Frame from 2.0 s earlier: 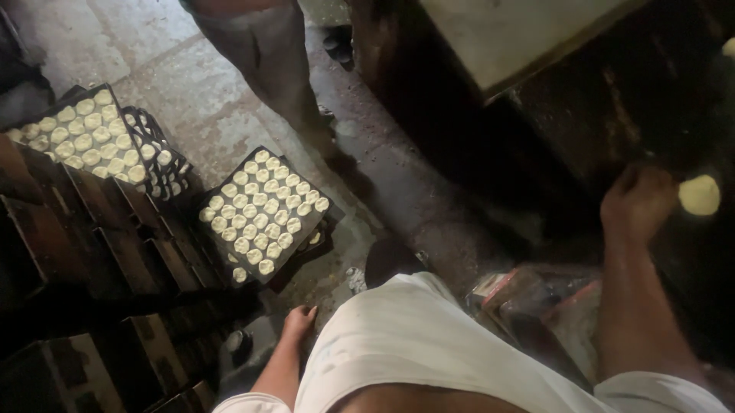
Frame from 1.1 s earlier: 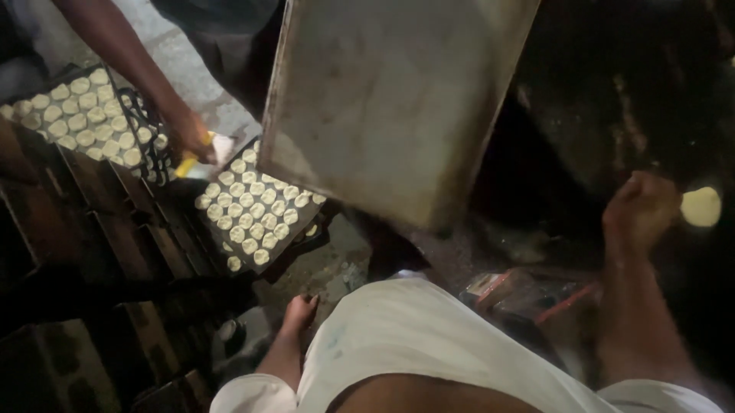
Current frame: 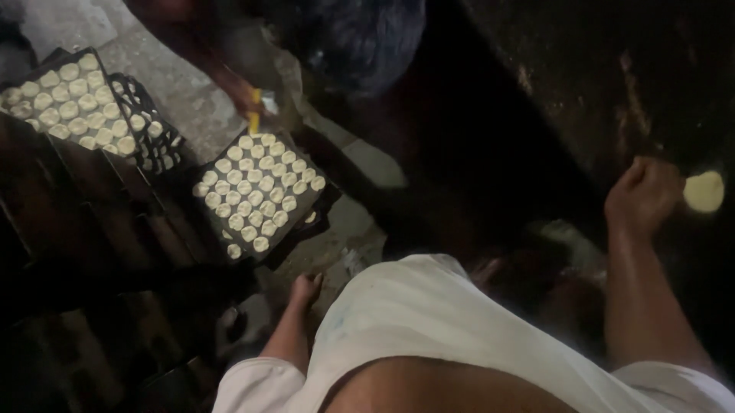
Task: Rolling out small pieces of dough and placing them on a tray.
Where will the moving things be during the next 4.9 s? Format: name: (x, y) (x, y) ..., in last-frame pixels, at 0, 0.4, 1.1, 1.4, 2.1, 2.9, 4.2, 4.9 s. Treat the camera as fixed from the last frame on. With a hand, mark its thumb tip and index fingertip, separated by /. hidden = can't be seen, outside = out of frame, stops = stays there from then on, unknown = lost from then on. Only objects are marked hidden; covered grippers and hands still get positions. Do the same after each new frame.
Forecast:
left hand: (323, 274)/(318, 279) (327, 268)/(321, 271) (343, 258)/(335, 258) (346, 261)/(338, 264) (354, 260)/(351, 260) (353, 252)/(344, 251) (582, 156)/(602, 122) outside
right hand: (639, 171)/(633, 174) (658, 177)/(648, 176) (670, 193)/(666, 187) (687, 197)/(682, 191) (672, 223)/(665, 213) (716, 244)/(713, 254) outside outside

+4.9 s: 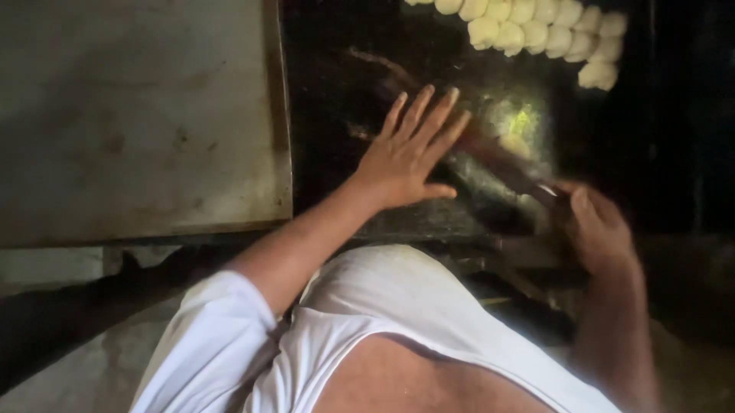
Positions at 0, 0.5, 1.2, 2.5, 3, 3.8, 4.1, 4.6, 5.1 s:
dark wooden rolling pin: (482, 149) (396, 213) (185, 154) (186, 137) (207, 133) (337, 153) (389, 116) (366, 185) (268, 187)
small pale dough piece: (516, 147) (486, 159) (173, 172) stops
small pale dough piece: hidden hidden hidden hidden hidden (407, 166) (403, 152) (405, 151) (294, 131)
left hand: (452, 193)/(464, 113) (361, 213)/(382, 197) (200, 192)/(150, 176) (204, 181)/(157, 158) (219, 179)/(174, 161) (331, 167)/(319, 128) (372, 118)/(358, 92) (342, 201)/(361, 161) (247, 212)/(220, 172)
right hand: (577, 186)/(557, 185) (520, 154)/(519, 149) (315, 146)/(299, 133) outside (351, 150)/(334, 123) (416, 191)/(416, 176) (489, 94)/(478, 107) (427, 139)/(429, 129) (330, 109)/(318, 91)

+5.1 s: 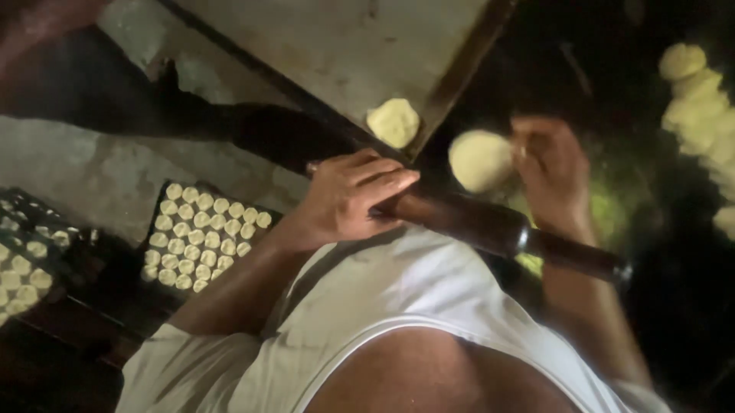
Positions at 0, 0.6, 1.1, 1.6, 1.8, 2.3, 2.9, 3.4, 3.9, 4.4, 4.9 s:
dark wooden rolling pin: (448, 216) (428, 172) (445, 150) (465, 146) (476, 143) (530, 215) (500, 221) (424, 198) (401, 181) (421, 174) (459, 173)
small pale dough piece: (480, 161) (441, 117) stops
small pale dough piece: hidden hidden (625, 180) (584, 231) (560, 233) (560, 219) (564, 229) (483, 157) (482, 74) stops
small pale dough piece: hidden hidden hidden hidden hidden hidden hidden hidden hidden (629, 198) (571, 253)
left hand: (402, 218)/(414, 174) (391, 187)/(388, 140) (414, 173)/(400, 128) (433, 174)/(425, 132) (448, 169)/(446, 123) (500, 222)/(527, 182) (468, 221)/(506, 198) (386, 212)/(395, 166) (369, 201)/(365, 153) (393, 189)/(390, 145) (424, 193)/(418, 150)
right hand: (517, 155)/(521, 133) (615, 87)/(626, 62) (664, 170)/(666, 153) (572, 245)/(587, 227) (540, 247)/(569, 219) (622, 255)/(623, 256) (564, 225)/(583, 206) (512, 151)/(512, 137) (570, 100)/(559, 91) (653, 192)/(648, 198) (546, 241)/(561, 225)

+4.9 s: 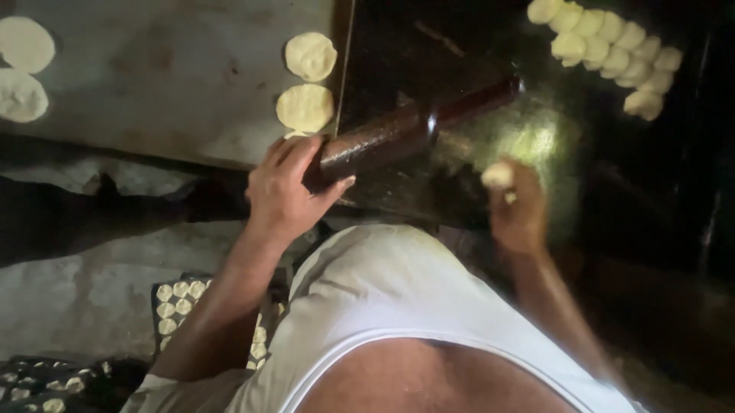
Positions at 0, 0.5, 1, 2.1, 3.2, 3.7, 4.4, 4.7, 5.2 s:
dark wooden rolling pin: (367, 147) (415, 130) (448, 157) (320, 183) (371, 153) (397, 144) (429, 181) (374, 223) (292, 183)
small pale dough piece: (498, 177) (491, 180) (274, 21) stops
small pale dough piece: hidden hidden hidden hidden (498, 181) (455, 183) (460, 161) (466, 184) outside
left hand: (346, 178)/(319, 140) (400, 152)/(394, 108) (432, 164)/(433, 112) (298, 213)/(276, 168) (343, 186)/(321, 139) (379, 166)/(375, 122) (397, 190)/(417, 154) (335, 238)/(352, 194) (277, 213)/(253, 171)
right hand: (493, 179)/(502, 159) (470, 217)/(470, 184) (550, 165)/(546, 166) (391, 8)/outside (500, 183)/(500, 161) (470, 204)/(470, 182) (503, 178)/(504, 167) (482, 188)/(483, 172) outside

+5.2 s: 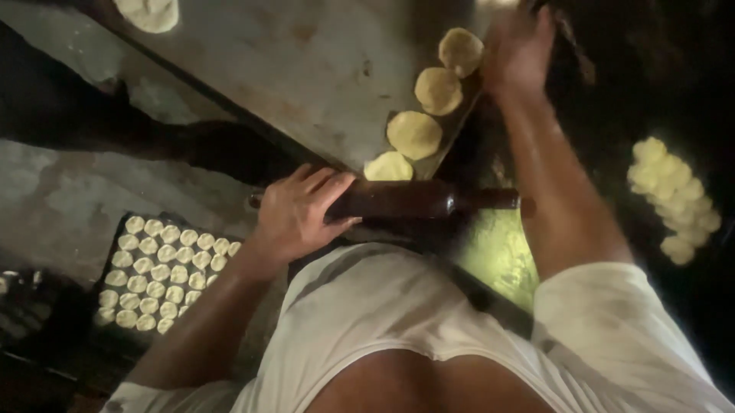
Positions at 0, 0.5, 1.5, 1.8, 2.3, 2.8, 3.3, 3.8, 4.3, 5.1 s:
dark wooden rolling pin: (385, 201) (401, 191) (459, 192) (462, 187) (489, 215) (427, 258) (373, 217) (366, 197) (421, 195) (449, 173)
small pale dough piece: (497, 5) (481, 19) stops
small pale dough piece: hidden hidden (530, 249) (509, 241) (518, 233) (509, 245) outside outside hidden hidden
left hand: (356, 223)/(353, 177) (367, 209)/(360, 170) (425, 214)/(427, 171) (442, 201)/(452, 161) (481, 218)/(490, 174) (381, 255)/(416, 219) (332, 231)/(336, 181) (333, 214)/(321, 170) (386, 208)/(382, 165) (419, 188)/(427, 148)
right hand: (501, 42)/(501, 33) (597, 168)/(602, 148) (507, 256)/(559, 228) (485, 273)/(496, 244) (582, 253)/(575, 256) (520, 250)/(522, 241) outside (625, 115)/(636, 86) (496, 206)/(500, 185) (459, 267)/(484, 234)

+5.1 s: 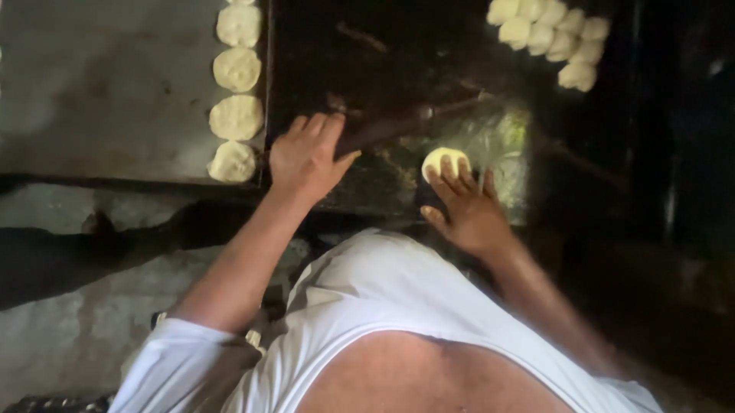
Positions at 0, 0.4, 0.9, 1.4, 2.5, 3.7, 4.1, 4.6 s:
dark wooden rolling pin: (370, 130) (424, 123) (386, 194) (331, 175) (343, 150) (367, 119) (398, 122) (425, 141)
small pale dough piece: (446, 165) (443, 157) (439, 160) (282, 113) (191, 115) stops
left hand: (352, 156)/(337, 117) (409, 118)/(397, 84) (359, 204)/(380, 166) (302, 206)/(276, 159) (316, 177)/(292, 133) (351, 152)/(327, 114) (383, 138)/(377, 92) (399, 155)/(409, 108)
right hand: (428, 209)/(437, 170) (524, 104)/(522, 104) (460, 156)/(457, 139) (314, 98)/(306, 86) (600, 35)/(603, 25) (449, 152)/(467, 111) (485, 152)/(476, 155) (525, 135)/(521, 129)

